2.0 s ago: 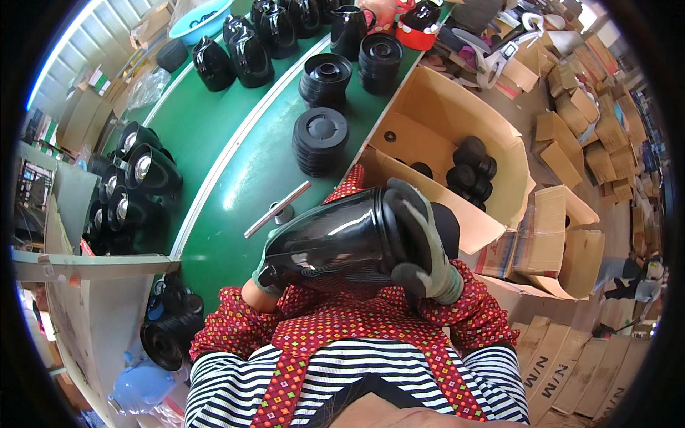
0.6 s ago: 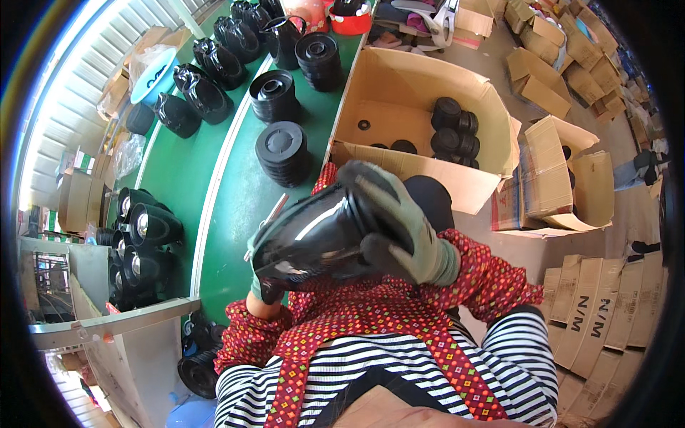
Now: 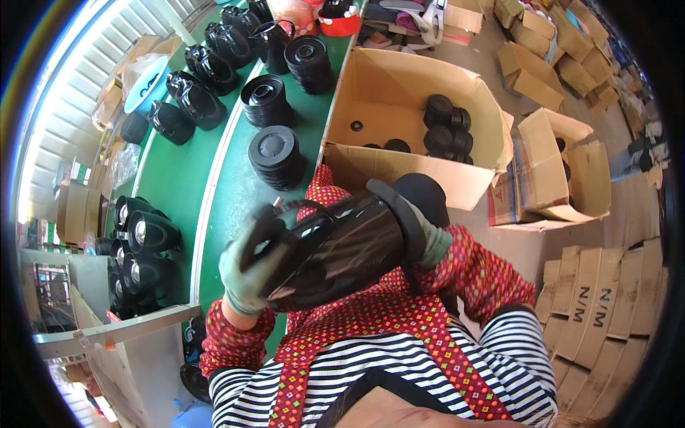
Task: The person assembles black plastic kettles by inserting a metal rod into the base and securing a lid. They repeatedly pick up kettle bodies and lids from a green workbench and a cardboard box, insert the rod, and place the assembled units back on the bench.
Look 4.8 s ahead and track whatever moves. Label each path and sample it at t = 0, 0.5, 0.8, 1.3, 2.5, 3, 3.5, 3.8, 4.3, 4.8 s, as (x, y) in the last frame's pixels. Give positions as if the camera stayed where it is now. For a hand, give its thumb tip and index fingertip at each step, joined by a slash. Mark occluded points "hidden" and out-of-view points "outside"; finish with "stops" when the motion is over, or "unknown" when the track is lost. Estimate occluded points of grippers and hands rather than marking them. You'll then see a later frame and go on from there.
glossy black kettle: (334, 248) (335, 247) (323, 259) (357, 231) (365, 204) (360, 227) (360, 227) (360, 227) (360, 227) (347, 194)
metal T-handle wrench: (277, 204) (277, 204) (277, 204) (277, 204) (343, 175) (356, 181) (363, 183) (353, 191) (349, 175) (257, 239)
round black plastic lid: (407, 225) (399, 228) (378, 247) (419, 203) (361, 187) (352, 196) (352, 196) (352, 196) (352, 196) (355, 129)
left hand: (298, 254)/(280, 225) (296, 242)/(292, 214) (317, 240)/(334, 221) (327, 234)/(313, 207) (337, 206)/(348, 158) (407, 240)/(414, 209) (355, 203)/(348, 151) (341, 194)/(349, 179) (322, 189)/(323, 175) (276, 256)/(244, 229)
right hand: (376, 190)/(350, 193) (378, 190)/(353, 197) (377, 291)/(353, 224) (406, 174)/(387, 171) (350, 177)/(338, 162) (356, 200)/(345, 185) (367, 216)/(356, 180) (375, 213)/(363, 171) (384, 222)/(361, 163) (386, 133)/(381, 136)

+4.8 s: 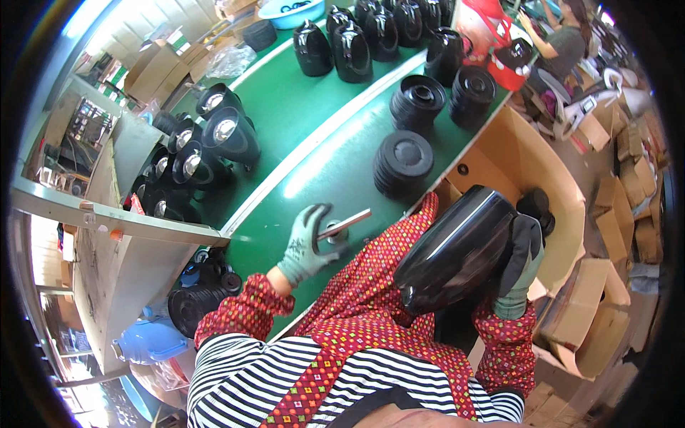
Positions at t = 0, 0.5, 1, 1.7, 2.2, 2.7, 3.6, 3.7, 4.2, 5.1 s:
glossy black kettle: (455, 251) (305, 122) (322, 73) stops
glossy black kettle: (232, 136) (232, 136) (232, 136) (267, 145) (377, 232) (340, 252) (389, 260) (390, 258) (410, 271) (412, 266)
round black plastic lid: (407, 154) (407, 154) (407, 154) (407, 154) (407, 154) (400, 159) (455, 265) (458, 264) (479, 295) (455, 272)
left hand: (343, 250)/(330, 209) (283, 140)/(284, 135) (314, 89)/(286, 86) (267, 172)/(260, 157) (312, 234)/(297, 192) (341, 264)/(355, 234) (371, 263)/(372, 229) (369, 258)/(367, 224) (370, 267)/(369, 221) (383, 245)/(389, 206)
right hand: (515, 224)/(508, 221) (382, 232)/(383, 206) (374, 251)/(375, 225) (354, 210)/(365, 169) (424, 232)/(410, 210) (387, 195)/(393, 160) (452, 284)/(456, 222) (461, 270)/(456, 220) (483, 274)/(464, 231) (476, 244)/(447, 227)

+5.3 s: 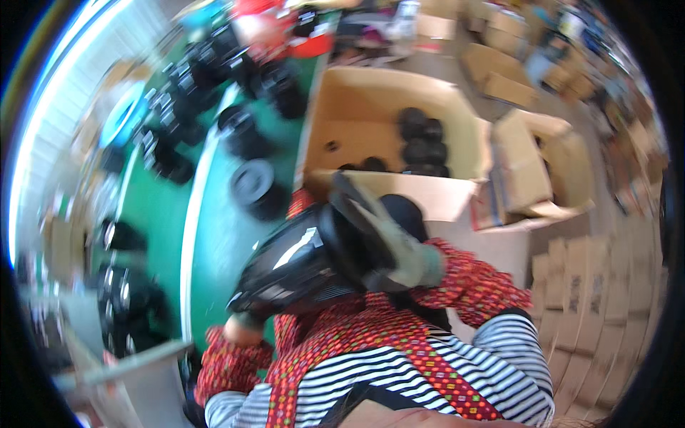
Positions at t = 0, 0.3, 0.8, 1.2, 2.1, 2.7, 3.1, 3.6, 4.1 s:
glossy black kettle: (300, 262) (306, 256) (369, 259) (349, 275) (313, 257) (313, 257) (313, 257) (313, 257) (335, 264)
metal T-handle wrench: (226, 302) (226, 302) (226, 302) (247, 262) (322, 198) (320, 209) (318, 218) (316, 207) (282, 209)
round black plastic lid: (353, 241) (364, 231) (368, 206) (342, 243) (317, 249) (317, 249) (317, 249) (317, 249) (335, 246)
left hand: (277, 269)/(267, 243) (288, 270)/(281, 244) (288, 299)/(259, 262) (246, 291)/(235, 263) (403, 233)/(395, 202) (379, 278)/(386, 246) (323, 231)/(316, 190) (320, 230)/(332, 198) (270, 232)/(266, 216)
right hand: (346, 286)/(322, 217) (360, 236)/(338, 192) (349, 221)/(342, 221) (322, 224)/(310, 218) (323, 224)/(319, 217) (320, 234)/(308, 219) (336, 244)/(324, 215) (345, 237)/(335, 200) (346, 277)/(329, 221)

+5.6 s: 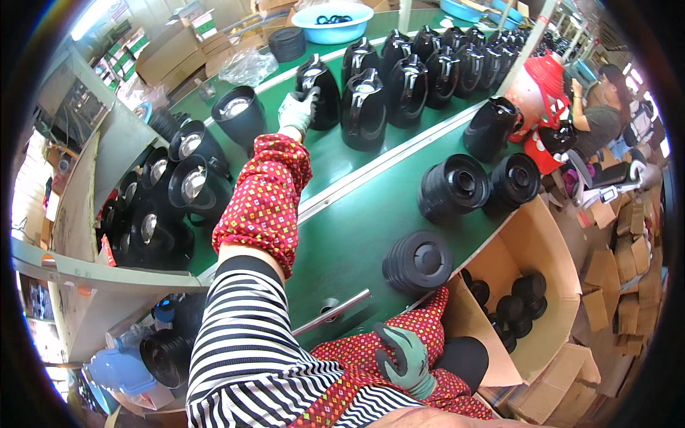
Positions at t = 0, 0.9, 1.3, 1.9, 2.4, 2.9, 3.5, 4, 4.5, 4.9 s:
glossy black kettle: (241, 116) (333, 255) (402, 368) (348, 370) (343, 345) (392, 390) (409, 386) (424, 409) (434, 423) (425, 417)
round black plastic lid: (427, 260) (427, 260) (427, 260) (427, 260) (422, 260) (448, 404) (462, 390) (461, 404) (471, 422) (464, 426)
left hand: (311, 89)/(295, 94) (311, 292)/(310, 277) (321, 326)/(322, 280) (347, 355)/(365, 328) (343, 356)/(357, 334) (365, 382)/(380, 365) (373, 363)/(375, 328) (376, 382)/(386, 349) (388, 382)/(400, 349) (373, 373)/(387, 336)
right hand: (373, 356)/(379, 331) (383, 293)/(417, 234) (454, 381)/(440, 338) (378, 357)/(370, 315) (403, 291)/(429, 244) outside/(471, 368) (491, 385)/(466, 359) (489, 407)/(466, 362) (487, 422)/(493, 373) (467, 424)/(494, 381)

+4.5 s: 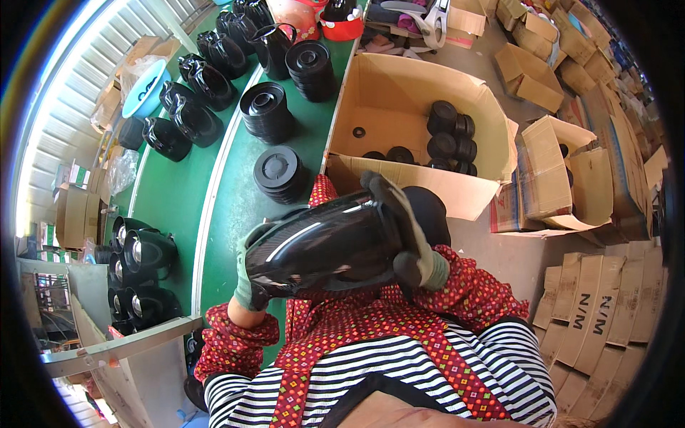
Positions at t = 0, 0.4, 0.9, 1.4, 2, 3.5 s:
glossy black kettle: (321, 246) (322, 250) (315, 260) (347, 235) (384, 270) (365, 216)
metal T-handle wrench: (260, 236) (260, 236) (260, 236) (262, 243) (264, 249) (361, 202)
round black plastic lid: (392, 230) (391, 238) (372, 250) (416, 222) (376, 227) (363, 206)
left hand: (285, 249)/(278, 221) (287, 257)/(279, 225) (301, 250)/(318, 232) (308, 235)/(297, 203) (267, 276)/(243, 245) (331, 204)/(346, 217)
right hand: (400, 216)/(371, 177) (390, 235)/(380, 183) (397, 282)/(358, 210) (413, 200)/(388, 181) (355, 207)/(370, 203) (365, 224)/(361, 195)

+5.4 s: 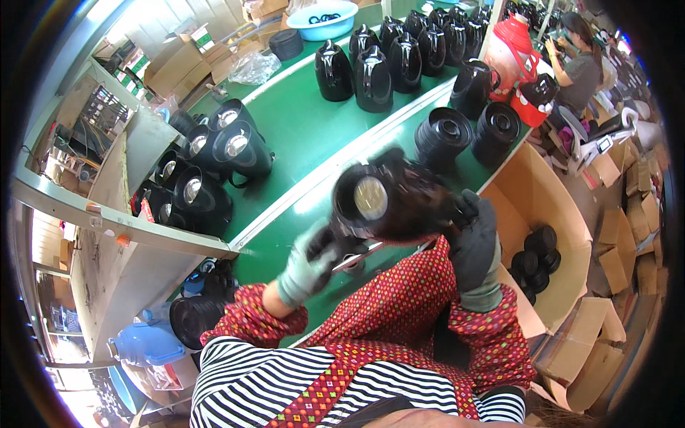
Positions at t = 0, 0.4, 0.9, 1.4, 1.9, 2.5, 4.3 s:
glossy black kettle: (394, 201) (338, 103) (347, 101) stops
glossy black kettle: (244, 150) (244, 150) (244, 145) (314, 177) (417, 289) (344, 277) (426, 301)
round black plastic lid: (422, 194) (422, 194) (422, 194) (422, 194) (422, 194) (420, 192) (485, 319)
left hand: (348, 246)/(354, 219) (335, 106)/(330, 110) (264, 155)/(237, 139) (313, 215)/(305, 200) (339, 248)/(339, 205) (346, 294)/(355, 250) (398, 294)/(405, 269)
right hand: (472, 212)/(459, 195) (441, 236)/(434, 226) (447, 246)/(434, 238) (387, 224)/(406, 191) (474, 305)/(446, 277) (406, 209)/(418, 169) (471, 337)/(508, 277)

